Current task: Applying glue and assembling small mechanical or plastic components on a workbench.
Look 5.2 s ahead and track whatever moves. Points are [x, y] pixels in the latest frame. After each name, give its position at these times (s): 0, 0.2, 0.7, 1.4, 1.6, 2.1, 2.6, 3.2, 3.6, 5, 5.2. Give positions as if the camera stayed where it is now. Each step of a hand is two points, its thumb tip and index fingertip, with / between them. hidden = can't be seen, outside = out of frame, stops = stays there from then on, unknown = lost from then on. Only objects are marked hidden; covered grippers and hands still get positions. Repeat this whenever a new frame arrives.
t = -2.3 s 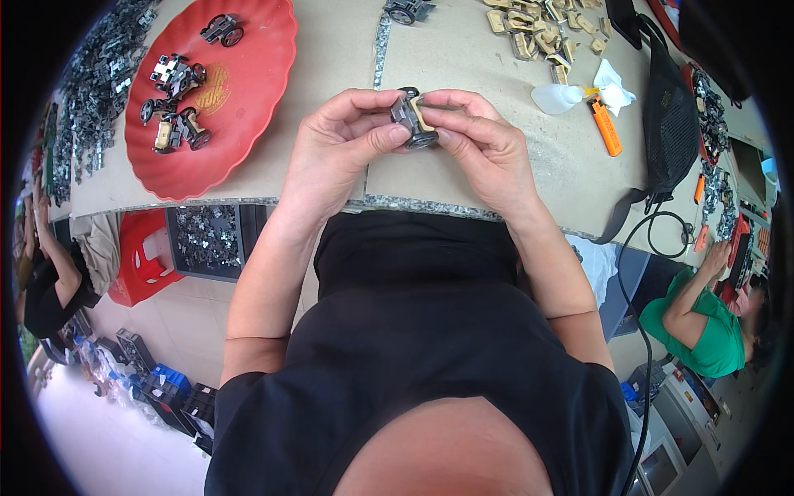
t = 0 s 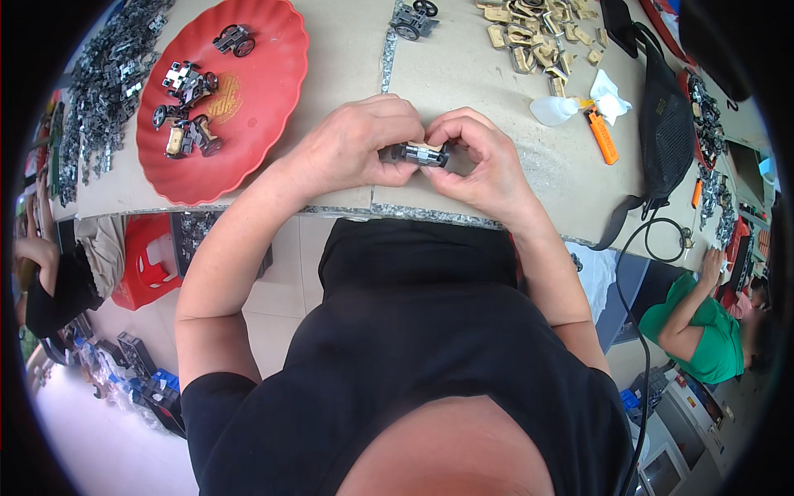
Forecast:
small black toy car with tan seat: [421, 154] [424, 159] [421, 150] [422, 134] [431, 131] [429, 123] [437, 127] [428, 127] [427, 132] [422, 155] [448, 151]
left hand: [408, 161]/[415, 140] [413, 166]/[418, 148] [409, 159]/[417, 144] [397, 155]/[407, 136] [404, 158]/[417, 146] [424, 145]/[424, 102] [438, 148]/[437, 109] [425, 140]/[427, 109] [423, 140]/[424, 113] [417, 173]/[423, 148] [437, 168]/[440, 144]
right hand: [428, 170]/[434, 146] [434, 175]/[437, 150] [434, 168]/[436, 145] [440, 151]/[434, 108] [438, 137]/[430, 112] [440, 136]/[439, 109] [447, 140]/[450, 109] [435, 137]/[431, 110] [432, 142]/[430, 111] [439, 172]/[443, 148] [455, 167]/[461, 144]

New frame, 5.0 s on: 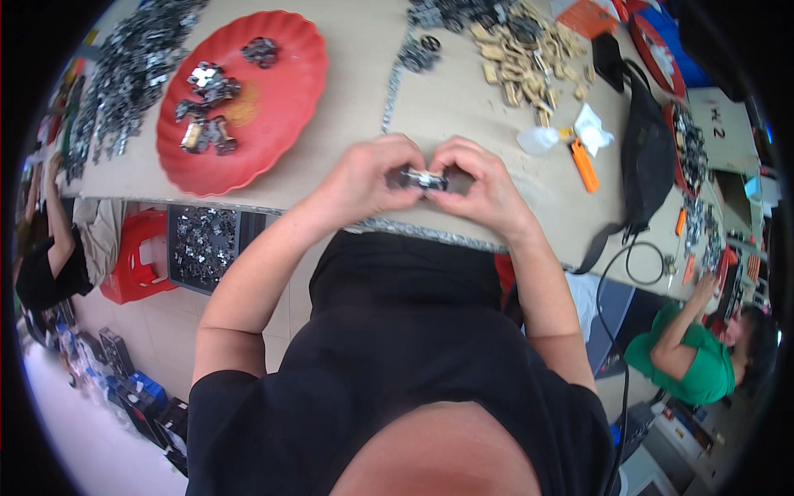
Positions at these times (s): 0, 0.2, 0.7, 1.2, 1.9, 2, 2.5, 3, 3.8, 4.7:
small black toy car with tan seat: [423, 180] [447, 178] [451, 181] [478, 166] hidden hidden hidden [487, 161] stops
left hand: [417, 196]/[425, 173] [436, 193]/[441, 171] [436, 197]/[438, 176] [78, 178]/[64, 192] [154, 129]/[149, 128] [155, 128]/[149, 128] [154, 129]/[148, 128] [152, 128]/[147, 127] [148, 85]/[125, 82] [169, 94]/[147, 84]
right hand: [437, 196]/[443, 175] [452, 194]/[459, 173] [457, 196]/[461, 176] [478, 180]/[486, 164] [496, 174]/[499, 159] [496, 172]/[500, 159] [501, 175]/[504, 165] [495, 173]/[496, 165] [493, 172]/[488, 162] [493, 168]/[491, 156]

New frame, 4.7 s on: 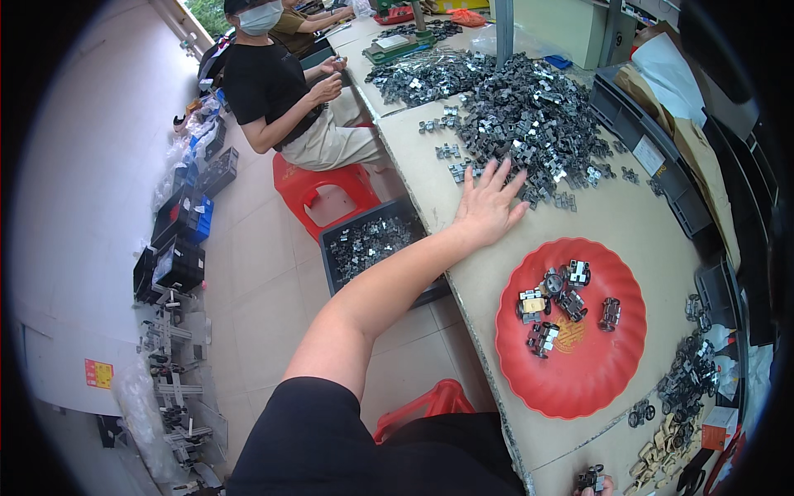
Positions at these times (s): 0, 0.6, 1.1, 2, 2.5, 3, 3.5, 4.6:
small black toy car with tan seat: [591, 479] [590, 480] [583, 479] [567, 476] hidden hidden hidden hidden
white glue bottle with yellow nozzle: outside outside outside outside outside [616, 492] outside [585, 485]
tan plastic seat piece: hidden hidden hidden hidden hidden hidden [601, 469] [582, 479]
left hand: [523, 205]/[521, 168] [523, 207]/[524, 172] [508, 183]/[513, 161] [559, 473]/[575, 468] [593, 389]/[611, 383] [636, 448]/[640, 443] [606, 462]/[608, 463] [579, 495]/[585, 488]
right hand: [589, 488]/[594, 479] [581, 490]/[591, 481] [579, 489]/[588, 483] [556, 484]/[572, 475] outside outside/[624, 495] outside outside

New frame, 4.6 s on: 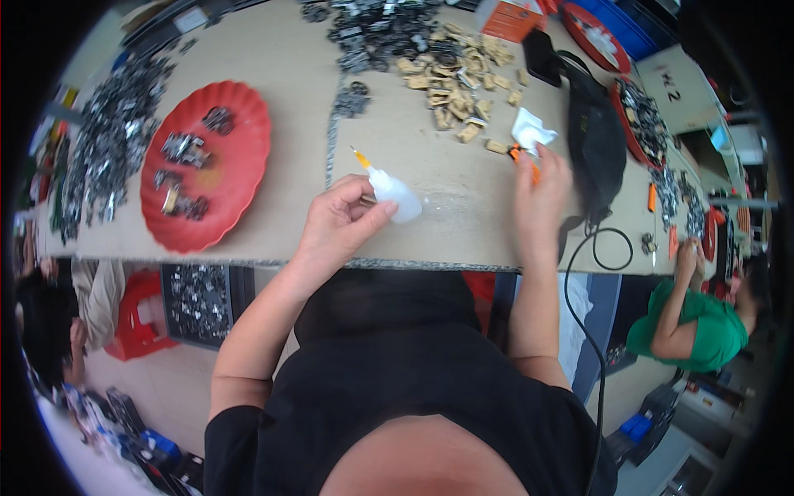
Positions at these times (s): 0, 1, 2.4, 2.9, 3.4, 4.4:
white glue bottle with yellow nozzle: [395, 196] [281, 306] [300, 293] stops
orange lighter: [531, 169] [275, 281] [286, 267] stops
left hand: [393, 208]/[396, 197] [286, 315]/[283, 309] [303, 302]/[297, 298] stops
right hand: [515, 162]/[529, 152] [272, 269]/[288, 274] [280, 263]/[299, 254] stops

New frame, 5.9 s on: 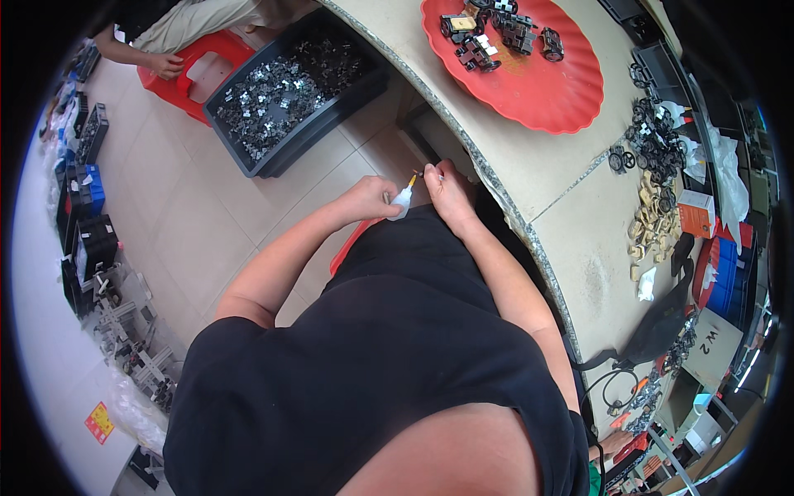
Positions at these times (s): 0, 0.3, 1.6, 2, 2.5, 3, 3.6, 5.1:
white glue bottle with yellow nozzle: [401, 202] [398, 199] [586, 288] [574, 265] [558, 271] [577, 245] [619, 253] [625, 266]
orange lighter: hidden [421, 170] hidden [645, 327] stops
crumpled white tissue: [646, 284] [646, 284] [638, 287] [624, 263] [598, 253] [646, 306] stops
tan plastic seat piece: hidden hidden hidden hidden hidden [573, 226] [603, 234] [592, 217]
left hand: [397, 210]/[391, 203] [394, 208]/[388, 202] [569, 295]/[576, 280] [566, 271]/[569, 261] [554, 273]/[557, 268] [573, 250]/[575, 245] [609, 251]/[610, 241] [588, 222]/[597, 212]

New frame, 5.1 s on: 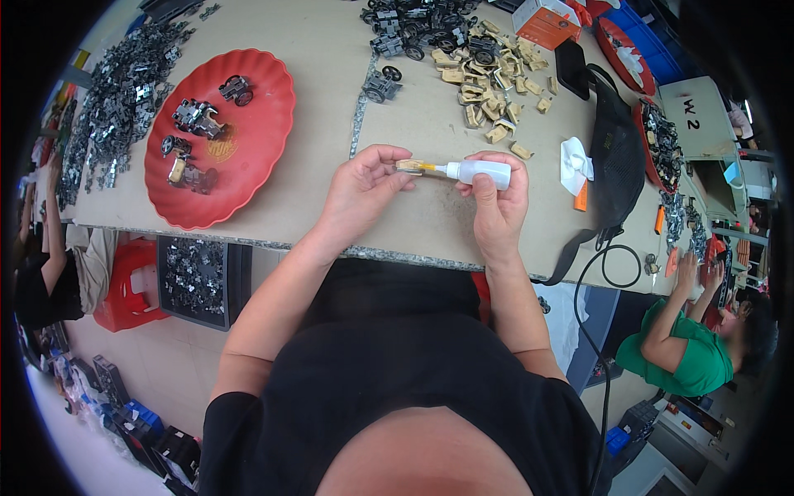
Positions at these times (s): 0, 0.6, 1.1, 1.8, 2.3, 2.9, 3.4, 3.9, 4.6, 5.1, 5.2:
white glue bottle with yellow nozzle: [481, 174] [476, 176] [475, 176] [476, 178] [494, 178] [547, 166] stops
tan plastic seat piece: [409, 166] [412, 169] [412, 169] [410, 167] [416, 167] [403, 166] [422, 167] [472, 178] [458, 177] [460, 172] [461, 170]
black wheeled toy chassis: [382, 84] [382, 84] [382, 84] [382, 84] [382, 84] [382, 84] [382, 84] [382, 84] [423, 184] [428, 177] [429, 175]
left hand: [407, 175]/[411, 155] [407, 177]/[414, 159] [406, 177]/[413, 159] [407, 176]/[412, 157] [409, 172]/[414, 153] [399, 175]/[404, 155] [415, 175]/[422, 156] [445, 168]/[453, 141] [400, 178]/[427, 173] [412, 179]/[433, 142] [412, 185]/[427, 146]
right hand: [478, 173]/[484, 158] [465, 178]/[477, 162] [463, 179]/[476, 164] [461, 180]/[478, 164] [484, 177]/[498, 166] [546, 162]/[561, 154] [564, 175]/[575, 172] [495, 183]/[457, 169] [478, 180]/[456, 168] stops

